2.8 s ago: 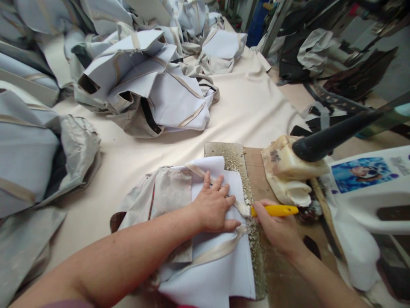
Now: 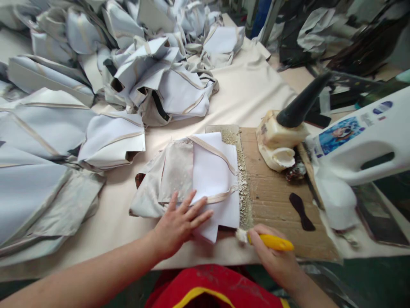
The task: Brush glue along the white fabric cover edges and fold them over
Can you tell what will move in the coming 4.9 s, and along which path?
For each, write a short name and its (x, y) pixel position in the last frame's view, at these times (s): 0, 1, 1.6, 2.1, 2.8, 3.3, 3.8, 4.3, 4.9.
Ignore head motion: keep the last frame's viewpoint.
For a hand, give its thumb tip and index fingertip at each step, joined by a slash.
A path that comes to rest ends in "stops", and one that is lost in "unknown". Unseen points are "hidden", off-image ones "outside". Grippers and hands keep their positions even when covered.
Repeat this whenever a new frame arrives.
white fabric cover with beige trim and grey lining: (189, 182) hidden (202, 178) stops
yellow-handled glue brush: (265, 240) (313, 150) (315, 178) (339, 177) (260, 134) (261, 133) (255, 131) (257, 135) (260, 140)
right hand: (251, 229)/(252, 243) (301, 146)/(296, 157) (296, 173)/(293, 173) (312, 167)/(310, 166) (251, 131)/(250, 137) (250, 137)/(250, 145) (246, 132)/(246, 138) unknown

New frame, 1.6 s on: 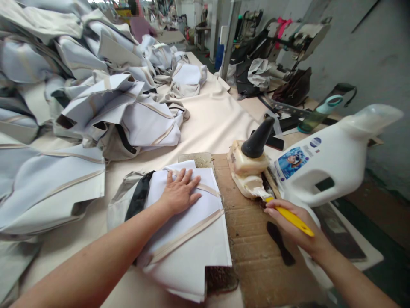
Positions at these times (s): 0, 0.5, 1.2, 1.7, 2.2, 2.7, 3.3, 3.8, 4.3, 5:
white fabric cover with beige trim and grey lining: (176, 227) (176, 228) (177, 226) (177, 227) (177, 227) (176, 226) (174, 226) (176, 225) (174, 222) (173, 218)
yellow-handled glue brush: (285, 213) (304, 210) (231, 168) (231, 168) (225, 165) (228, 171) (231, 177) (246, 189) (253, 202) (246, 216)
left hand: (201, 194)/(200, 178) (201, 195)/(200, 179) (203, 194)/(201, 180) (203, 195)/(202, 180) (203, 195)/(202, 180) (201, 196)/(208, 192) (201, 196)/(208, 192) (201, 196)/(209, 192) (204, 212)/(209, 206) (201, 244)/(213, 234)
right hand: (269, 210)/(267, 208) (281, 201)/(279, 197) (222, 165)/(222, 170) (222, 172)/(223, 179) (218, 166)/(218, 172) unknown

